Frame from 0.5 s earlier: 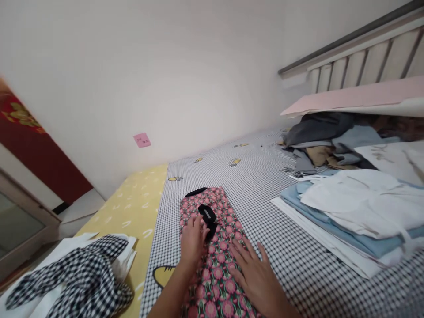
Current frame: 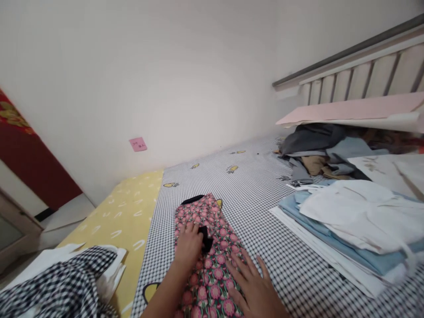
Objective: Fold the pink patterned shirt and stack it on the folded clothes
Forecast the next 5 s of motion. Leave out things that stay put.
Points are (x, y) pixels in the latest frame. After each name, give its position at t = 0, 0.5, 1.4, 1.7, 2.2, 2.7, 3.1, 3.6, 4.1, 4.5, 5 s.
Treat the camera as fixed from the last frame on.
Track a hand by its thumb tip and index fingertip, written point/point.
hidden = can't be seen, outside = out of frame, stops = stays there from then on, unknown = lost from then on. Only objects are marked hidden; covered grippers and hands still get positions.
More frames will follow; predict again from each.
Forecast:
pink patterned shirt: (209, 261) (208, 256) (226, 304) outside outside outside outside outside outside outside outside
left hand: (203, 242)/(204, 235) (228, 228)/(224, 217) (228, 287)/(228, 263) outside outside outside outside outside unknown
right hand: (229, 287)/(224, 259) (233, 287)/(225, 263) (230, 289)/(226, 263) outside/(231, 288) outside outside outside outside outside outside outside

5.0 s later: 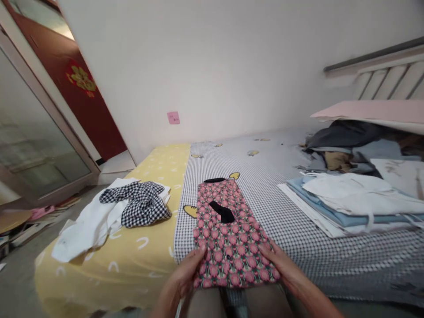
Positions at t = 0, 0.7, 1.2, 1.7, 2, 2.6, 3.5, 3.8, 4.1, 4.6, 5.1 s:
pink patterned shirt: (229, 237) (230, 235) (229, 232) (225, 231) (227, 233) (228, 236) (220, 221) (220, 211) (221, 213) (219, 207) (219, 211)
left hand: (209, 247)/(216, 247) (209, 244)/(212, 242) (206, 233)/(212, 235) (189, 235)/(192, 237) (179, 262)/(190, 248) (193, 248)/(211, 239) (196, 210)/(200, 209) (194, 191)/(202, 201) (201, 205)/(192, 197) (199, 201)/(196, 190) (215, 215)/(212, 204)
right hand: (259, 243)/(254, 234) (260, 237)/(257, 230) (264, 227)/(267, 214) (235, 240)/(229, 226) (271, 238)/(261, 220) (263, 251)/(246, 240) (244, 211)/(241, 213) (240, 184)/(232, 191) (237, 195)/(244, 185) (233, 195)/(232, 182) (224, 205)/(226, 196)

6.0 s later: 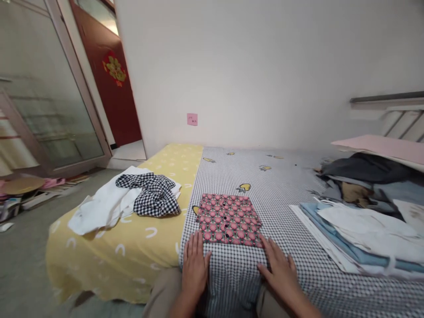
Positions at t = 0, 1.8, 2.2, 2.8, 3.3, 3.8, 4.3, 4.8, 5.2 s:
pink patterned shirt: (229, 219) (234, 219) (236, 222) (240, 221) (237, 223) (237, 223) (237, 228) (237, 227) (240, 225)
left hand: (204, 250)/(200, 233) (194, 261)/(197, 243) (193, 262)/(198, 251) (218, 231)/(222, 216) (229, 232)/(227, 219) (229, 231)/(226, 219) (208, 209)/(205, 200) (208, 209)/(204, 200) (210, 203)/(212, 204)
right hand: (262, 260)/(258, 237) (266, 227)/(255, 223) (253, 233)/(254, 228) (272, 230)/(274, 220) (240, 234)/(243, 222) (256, 217)/(251, 216) (256, 218)/(254, 211) (257, 215)/(254, 214) (260, 208)/(258, 211)

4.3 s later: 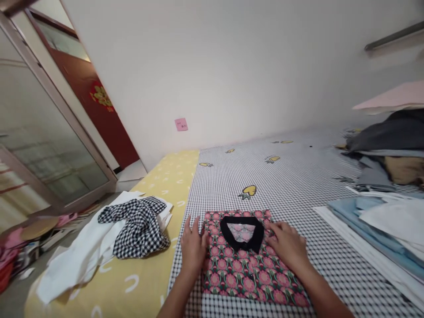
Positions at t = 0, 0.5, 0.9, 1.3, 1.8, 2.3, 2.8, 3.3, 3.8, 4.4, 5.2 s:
pink patterned shirt: (245, 256) (246, 256) (247, 255) (245, 248) (244, 248) stops
left hand: (204, 234)/(201, 222) (206, 232)/(200, 221) (204, 227)/(207, 229) (206, 222)/(207, 220) (242, 246)/(232, 226) (243, 246)/(232, 227) (228, 245)/(232, 232) (229, 243)/(230, 227) (232, 242)/(237, 237) (238, 242)/(237, 228) (220, 275)/(211, 251)
right hand: (271, 236)/(266, 225) (270, 232)/(267, 231) (272, 225)/(271, 227) (267, 222)/(265, 215) (253, 239)/(259, 222) (247, 229)/(251, 211) (247, 231)/(253, 218) (245, 232)/(249, 217) (244, 232)/(248, 218) (244, 232)/(247, 216) (281, 277)/(271, 252)

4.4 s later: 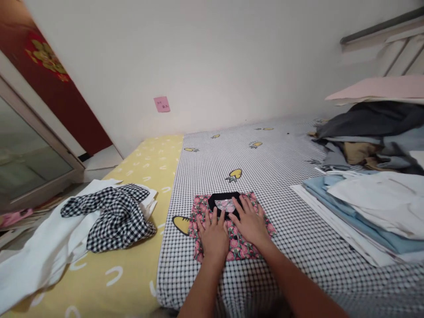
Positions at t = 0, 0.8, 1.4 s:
left hand: (225, 223)/(224, 210) (209, 255)/(200, 234) (199, 266)/(187, 244)
right hand: (230, 213)/(233, 198) (263, 247)/(255, 228) unknown

